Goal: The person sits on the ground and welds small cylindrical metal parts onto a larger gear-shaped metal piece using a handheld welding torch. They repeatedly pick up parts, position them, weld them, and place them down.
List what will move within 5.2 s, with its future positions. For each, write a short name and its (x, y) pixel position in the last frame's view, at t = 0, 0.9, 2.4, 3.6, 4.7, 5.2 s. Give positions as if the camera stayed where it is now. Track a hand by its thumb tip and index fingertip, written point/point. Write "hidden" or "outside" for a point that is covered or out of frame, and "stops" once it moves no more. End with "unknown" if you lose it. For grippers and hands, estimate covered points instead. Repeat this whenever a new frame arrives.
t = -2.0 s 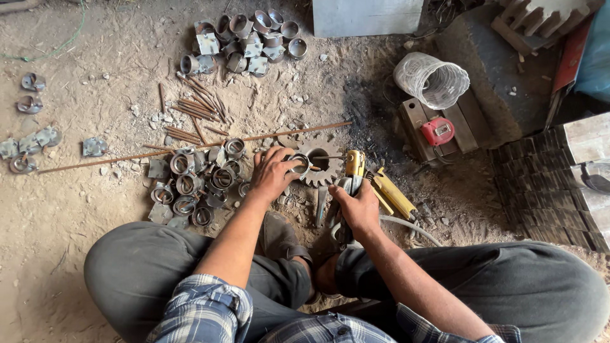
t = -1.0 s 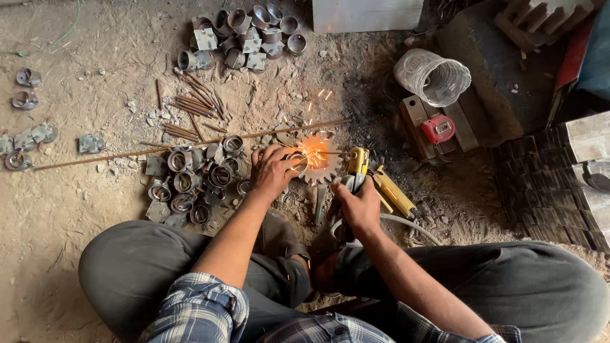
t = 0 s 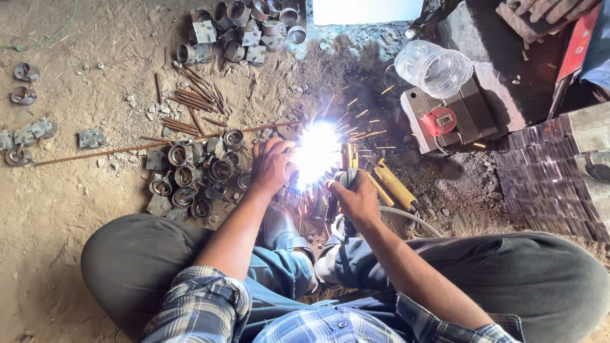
yellow and black welding electrode holder: (349, 170) (348, 168) (354, 162) (359, 158) stops
left hand: (294, 166)/(297, 154) (298, 169)/(295, 144) (297, 166)/(294, 137) (299, 168)/(295, 159) (298, 167)/(294, 165) (278, 157)/(287, 157)
right hand: (330, 181)/(343, 180) (328, 182)/(346, 177) (334, 174)/(350, 171) stops

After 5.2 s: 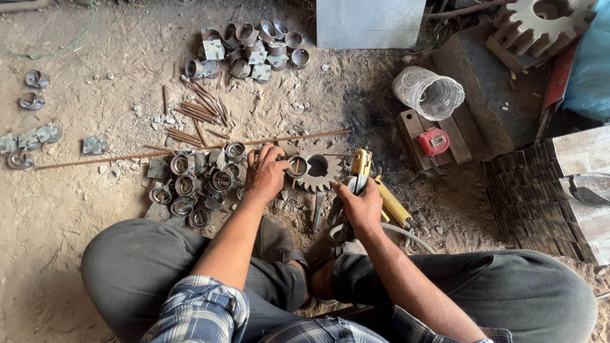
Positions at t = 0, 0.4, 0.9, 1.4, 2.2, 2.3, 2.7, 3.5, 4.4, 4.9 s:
yellow and black welding electrode holder: (358, 175) (357, 176) (350, 184) (348, 184) (352, 183) (351, 184) (350, 184) (361, 180) (352, 184) (375, 181)
left hand: (279, 171)/(288, 171) (294, 181)/(293, 181) (298, 181)/(295, 180) (298, 186)/(298, 183) (291, 189)/(299, 182) (292, 189)/(299, 183) (293, 189)/(295, 184) (295, 187)/(298, 188) (300, 183)/(298, 186) (300, 183)/(300, 187)
right hand: (336, 185)/(350, 186) (335, 187)/(349, 187) (330, 192)/(343, 194) (329, 195)/(343, 196) (333, 192)/(345, 193) (332, 193)/(346, 193) (331, 194)/(343, 194) (342, 187)/(352, 186) (333, 194)/(344, 194) (357, 182)/(360, 183)

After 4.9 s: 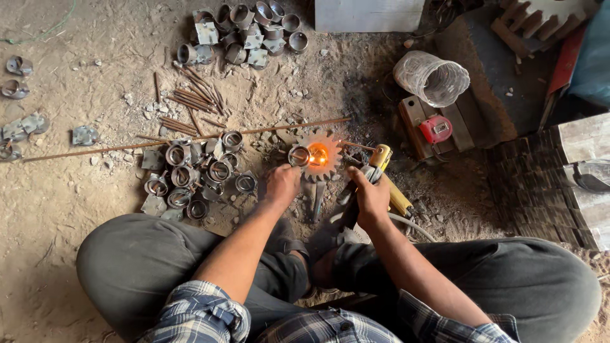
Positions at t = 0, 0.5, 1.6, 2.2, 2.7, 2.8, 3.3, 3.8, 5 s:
yellow and black welding electrode holder: (374, 171) (388, 191) (398, 189) (422, 191) hidden hidden hidden (372, 244) (372, 244)
metal ring bracket with cross pin: (299, 156) (297, 155) (306, 158) (307, 163) (228, 158) (204, 159) (175, 159) (187, 164) (187, 164)
left hand: (297, 173)/(296, 177) (300, 171)/(299, 161) (307, 172)/(307, 173) (307, 167)/(308, 166) (226, 156)/(226, 151) (205, 155)/(200, 148) (168, 159)/(167, 156) (155, 121)/(150, 112) (171, 113)/(145, 85)
right hand: (356, 172)/(359, 173) (399, 170)/(391, 174) (416, 175)/(406, 177) (424, 180)/(436, 191) (431, 167)/(452, 173) (427, 158)/(442, 162) (344, 175)/(339, 163) (381, 152)/(377, 143) (437, 147)/(432, 135)

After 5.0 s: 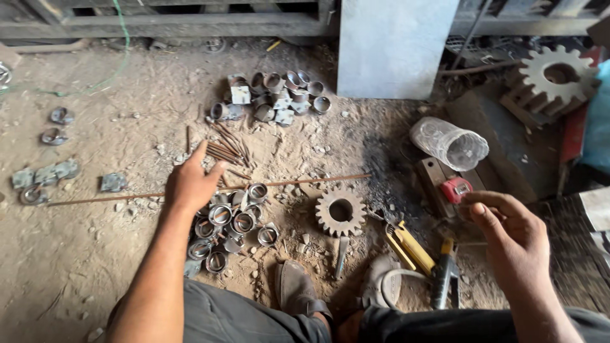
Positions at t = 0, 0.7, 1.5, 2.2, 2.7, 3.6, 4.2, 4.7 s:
cylindrical metal ring bracket: hidden hidden (275, 84) (293, 105) (382, 238) (379, 232) (382, 230) (384, 227)
left hand: (224, 164)/(203, 138) (230, 168)/(221, 156) (281, 100)/(271, 82) (291, 119)/(287, 121) (362, 244)/(362, 246) (363, 260)/(351, 251) (334, 229)/(329, 230) (329, 218)/(324, 213)
right hand: (477, 208)/(469, 198) (450, 213)/(443, 203) (424, 235)/(424, 232) (405, 224)/(405, 215) (371, 272)/(390, 206) (366, 257)/(380, 208) (367, 254)/(383, 206) (368, 252)/(385, 204)

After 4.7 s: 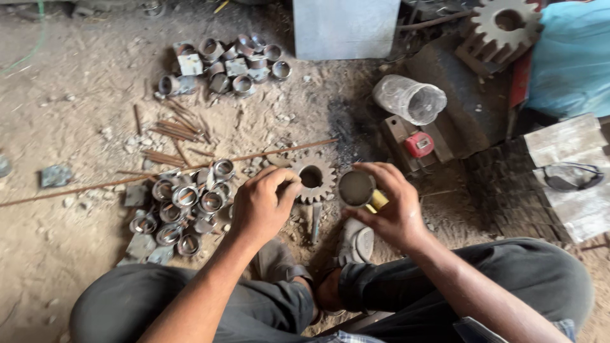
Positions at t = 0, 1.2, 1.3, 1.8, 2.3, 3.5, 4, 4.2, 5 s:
cylindrical metal ring bracket: (356, 188) (338, 207) (339, 210) (345, 207) (345, 207) (369, 170) (377, 160) (373, 166) (372, 168)
short rusty metal rod: hidden hidden hidden hidden hidden (256, 99) (336, 167) (340, 175) (333, 177)
left hand: (301, 185)/(296, 181) (329, 204)/(326, 189) (330, 206)/(328, 190) (199, 144)/(194, 150) (165, 157)/(162, 158) (237, 117)/(245, 124) (318, 187)/(323, 182) (317, 189)/(322, 182) (307, 189)/(310, 182)
right hand: (342, 214)/(355, 165) (339, 235)/(337, 184) (339, 235)/(337, 186) (343, 230)/(346, 183) (343, 225)/(346, 183) (365, 192)/(370, 158) (391, 171)/(372, 151) (383, 178)/(367, 152) (370, 187)/(365, 155)

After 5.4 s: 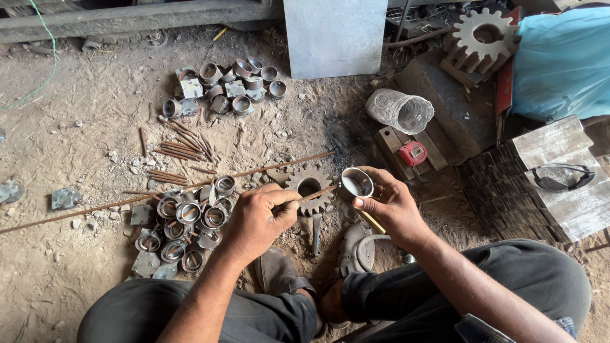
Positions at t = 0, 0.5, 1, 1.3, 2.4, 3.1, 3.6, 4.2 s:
cylindrical metal ring bracket: (356, 183) (340, 201) (340, 202) (334, 212) (291, 187) (294, 192) (297, 190) (318, 195)
short rusty metal rod: (318, 193) (332, 205) (336, 201) (333, 209) (291, 184) (294, 190) (298, 187) (318, 193)
left hand: (294, 206)/(297, 196) (307, 210)/(307, 202) (317, 211)/(314, 192) (324, 214)/(322, 195) (280, 189)/(274, 173) (284, 195)/(275, 179) (289, 192)/(279, 174) (312, 201)/(300, 180)
right hand: (354, 202)/(350, 172) (340, 229)/(344, 179) (337, 231)/(341, 183) (332, 241)/(334, 191) (422, 126)/(417, 119) (382, 115)/(378, 114) (429, 125)/(422, 121) (352, 189)/(350, 181)

